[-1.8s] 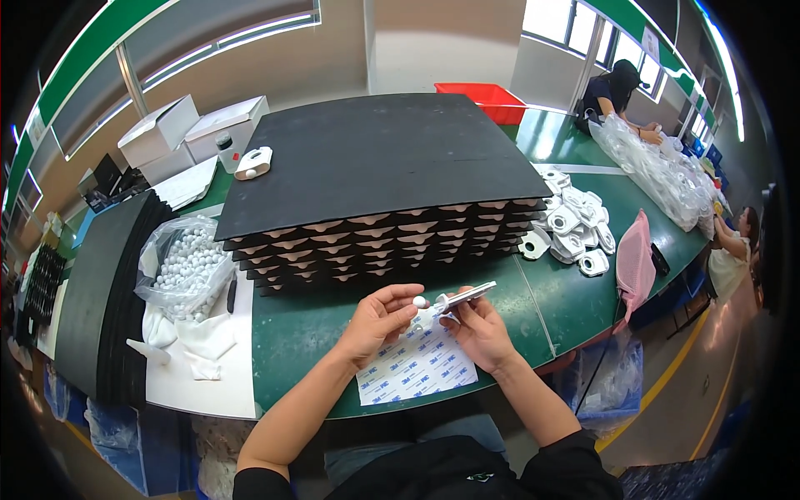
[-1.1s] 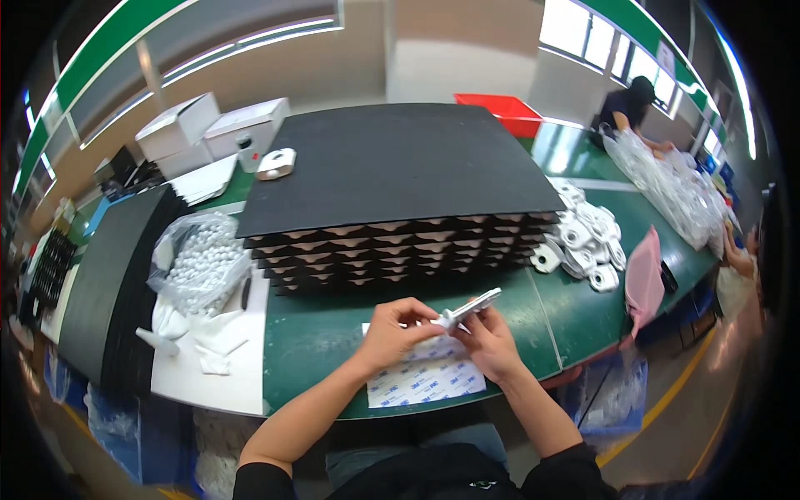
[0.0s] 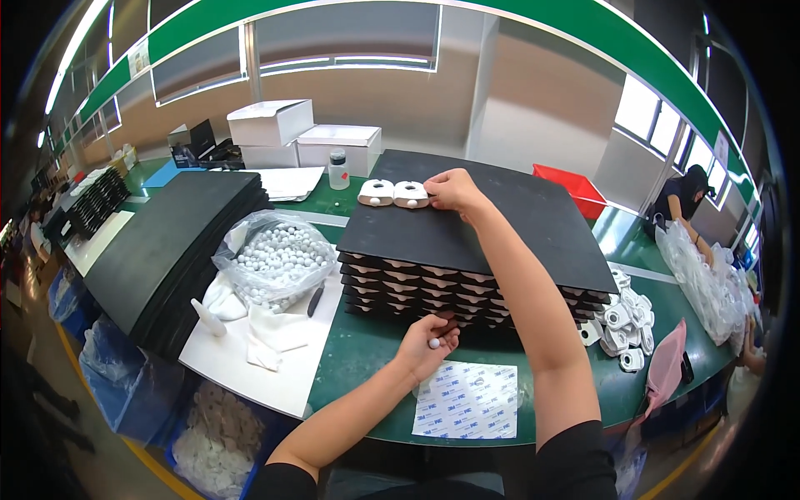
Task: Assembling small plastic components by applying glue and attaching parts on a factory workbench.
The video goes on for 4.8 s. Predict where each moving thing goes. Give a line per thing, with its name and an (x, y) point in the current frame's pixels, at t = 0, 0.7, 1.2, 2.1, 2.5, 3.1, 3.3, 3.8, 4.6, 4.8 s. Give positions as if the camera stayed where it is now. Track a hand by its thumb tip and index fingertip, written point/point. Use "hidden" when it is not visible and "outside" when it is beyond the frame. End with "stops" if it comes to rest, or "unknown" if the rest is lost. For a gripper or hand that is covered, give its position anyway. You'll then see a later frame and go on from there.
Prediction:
white plastic housing: hidden hidden (565, 383) (486, 372) (490, 373) (519, 363) (519, 363) (515, 361) (453, 202) (445, 201)
small white ball: (434, 343) (464, 329) (472, 334) (472, 335) (477, 336) (486, 358) (489, 364) (491, 378) (456, 242) (445, 210)
left hand: (444, 318)/(451, 318) (463, 317)/(468, 330) (473, 334)/(478, 323) (475, 340)/(476, 332) (476, 340)/(481, 328) (488, 368)/(489, 353) (490, 373)/(492, 360) (493, 383)/(492, 372) (366, 187)/(365, 189) (379, 190)/(378, 193)
right hand: (429, 187)/(428, 188) (617, 313)/(616, 301) (575, 399)/(571, 375) (501, 378)/(499, 372) (506, 377)/(506, 372) (523, 367)/(517, 358) (523, 367)/(518, 357) (516, 369)/(510, 361) (465, 194)/(467, 193) (460, 196)/(461, 196)

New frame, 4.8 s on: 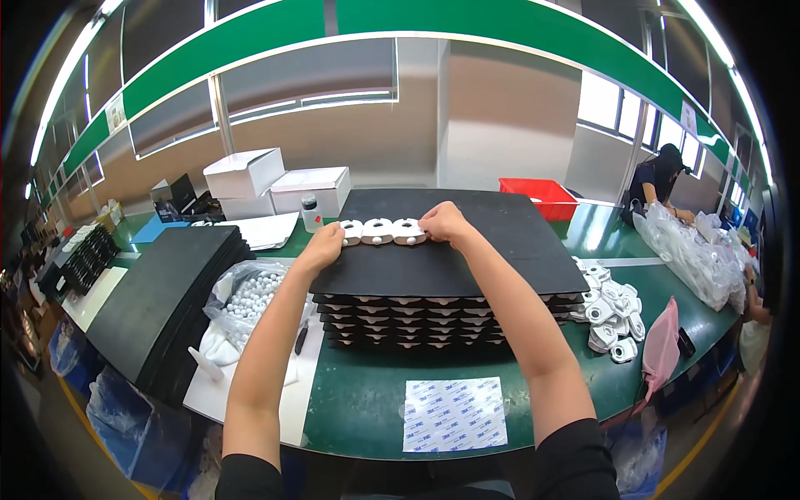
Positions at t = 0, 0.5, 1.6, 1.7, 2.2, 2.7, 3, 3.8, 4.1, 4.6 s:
glue bottle with blue label: (210, 369) hidden (441, 444) (455, 437) (505, 391) (489, 386) (491, 389) (498, 372) (490, 378) (379, 374)
white glue bottle cap: (195, 354) (195, 354) (436, 409) (447, 406) (431, 340) (439, 346) (440, 347) (442, 355) (459, 365) (356, 357)
left hand: (343, 231)/(344, 233) (239, 253)/(223, 233) (431, 412)/(450, 416) (447, 414)/(464, 417) (439, 347)/(440, 337) (446, 354)/(444, 345) (448, 356)/(447, 346) (437, 355)/(442, 353) (458, 370)/(464, 362) (366, 367)/(360, 353)
right hand: (421, 225)/(423, 225) (421, 349)/(395, 346) (454, 437)/(430, 447) (467, 437)/(450, 440) (504, 394)/(512, 386) (478, 389)/(498, 387) (480, 391)/(502, 391) (504, 376)/(504, 369) (494, 383)/(492, 384) (528, 363)/(496, 376)

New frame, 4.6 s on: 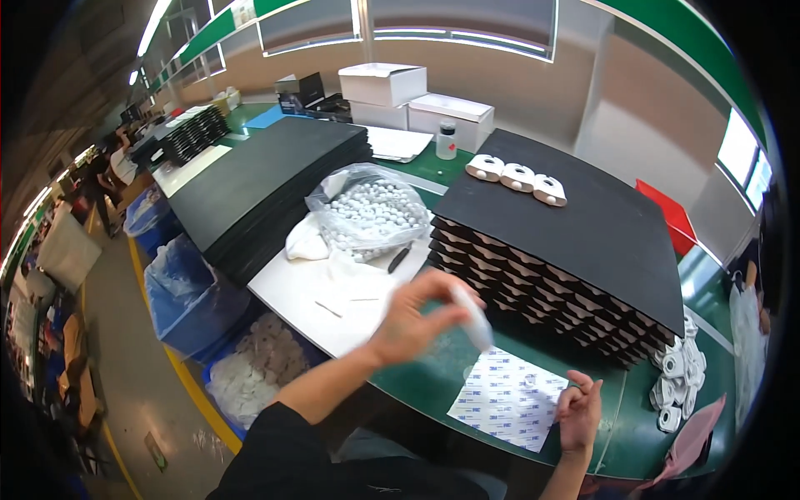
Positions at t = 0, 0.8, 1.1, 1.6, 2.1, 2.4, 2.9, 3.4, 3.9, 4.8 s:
white plastic housing: hidden hidden hidden hidden hidden hidden hidden (669, 397) (608, 407) (549, 377)
glue bottle with blue label: (475, 325) (324, 271) (285, 254) stops
white glue bottle cap: (460, 297) (315, 253) (275, 239) stops
small white ball: hidden hidden hidden hidden hidden hidden hidden (466, 277) (556, 338) (546, 339)
handful of white balls: hidden hidden hidden hidden hidden hidden hidden (443, 295) (512, 356) (503, 357)
left hand: (465, 312)/(466, 296) (297, 228)/(279, 211) (367, 247)/(366, 226) (361, 190)/(371, 186) (376, 207)/(367, 199) (378, 203)/(369, 194) (336, 164)/(340, 169) (447, 268)/(455, 275) (546, 338)/(552, 330) (536, 344)/(542, 336)
right hand: (601, 380)/(568, 378) (604, 378)/(592, 378) (600, 378)/(591, 378) (594, 378)/(587, 380) (591, 379)/(584, 381) (590, 379)/(583, 380) (591, 379)/(586, 379) (661, 400)/(666, 395) (616, 430)/(617, 419) (550, 388)/(552, 381)

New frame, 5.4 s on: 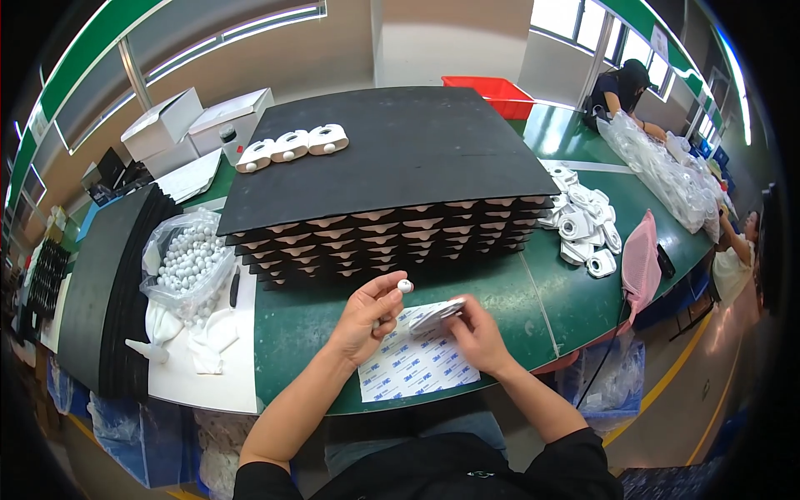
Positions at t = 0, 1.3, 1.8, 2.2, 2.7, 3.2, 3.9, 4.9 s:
white plastic housing: (436, 316) (455, 312) (391, 119) (367, 134) stops
white plastic housing: hidden hidden hidden hidden hidden hidden (433, 312) (469, 300)
small white ball: (405, 286) hidden hidden (371, 144) stops
small white ball: hidden hidden hidden (383, 294) (382, 284) (395, 284) (399, 280) (424, 306)
handful of white balls: (376, 325) (393, 319) (381, 311) (374, 316) (371, 315) (376, 318) (376, 318) (393, 311)
left hand: (401, 293)/(406, 276) (420, 327)/(402, 323) (376, 269)/(399, 281) (386, 297)/(389, 276) (371, 268)/(389, 278) (388, 279)/(399, 273) (392, 282)/(402, 280) (428, 320)/(420, 303)
right hand: (451, 318)/(448, 309) (451, 314)/(450, 306) (408, 120)/(411, 106) (387, 122)/(390, 127) (582, 195)/(577, 183) (585, 243)/(587, 238) (446, 318)/(443, 311) (471, 303)/(462, 299)

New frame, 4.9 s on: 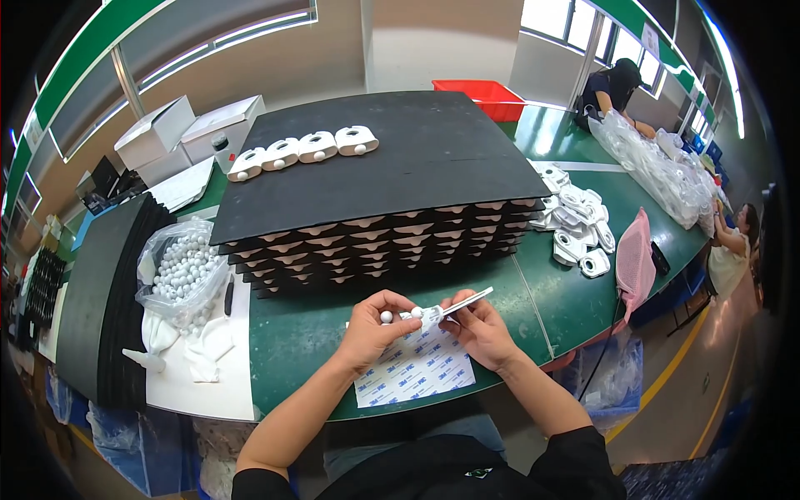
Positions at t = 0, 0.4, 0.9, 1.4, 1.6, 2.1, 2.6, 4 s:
white plastic housing: (461, 305) (459, 310) (433, 310) (401, 115) (393, 132) stops
white plastic housing: hidden hidden hidden hidden hidden (592, 263) (599, 283) (425, 326)
small white ball: (416, 312) (423, 322) (414, 244) (404, 168) (400, 141) stops
small white ball: hidden hidden hidden hidden hidden (379, 295) (391, 288) (399, 294)
handful of white balls: (386, 317) (390, 323) (380, 323) (370, 322) (367, 321) hidden hidden hidden
left hand: (421, 325)/(413, 309) (425, 335)/(417, 321) (425, 348)/(394, 334) (366, 280)/(384, 290) (371, 297)/(375, 282) (371, 281)/(385, 293) (388, 291)/(391, 283) (393, 298)/(401, 285)
right hand: (463, 308)/(455, 304) (458, 312)/(453, 310) (439, 316)/(430, 305) (412, 109)/(419, 105) (406, 117)/(409, 122) (594, 198)/(593, 195) (608, 295)/(606, 272) (444, 330)/(440, 320)

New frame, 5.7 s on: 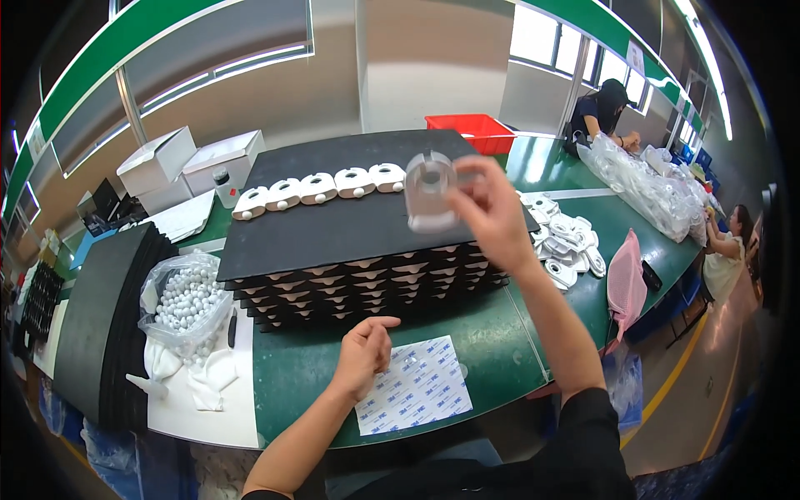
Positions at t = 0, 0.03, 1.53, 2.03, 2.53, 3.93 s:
white plastic housing: (431, 191) (437, 173) (429, 171) stops
white plastic housing: hidden hidden (562, 278) (441, 348) (426, 352) (450, 344)
small white ball: hidden hidden (391, 326) (396, 323) (396, 322) (428, 368)
left hand: (394, 335)/(398, 323) (388, 328)/(397, 322) (389, 326)/(392, 322) (392, 326)/(397, 317) (390, 326)/(398, 315) (433, 379)/(430, 357)
right hand: (451, 219)/(452, 196) (455, 189)/(458, 169) (568, 284)/(572, 270) (458, 354)/(454, 345) (442, 356)/(440, 349) (451, 350)/(444, 342)

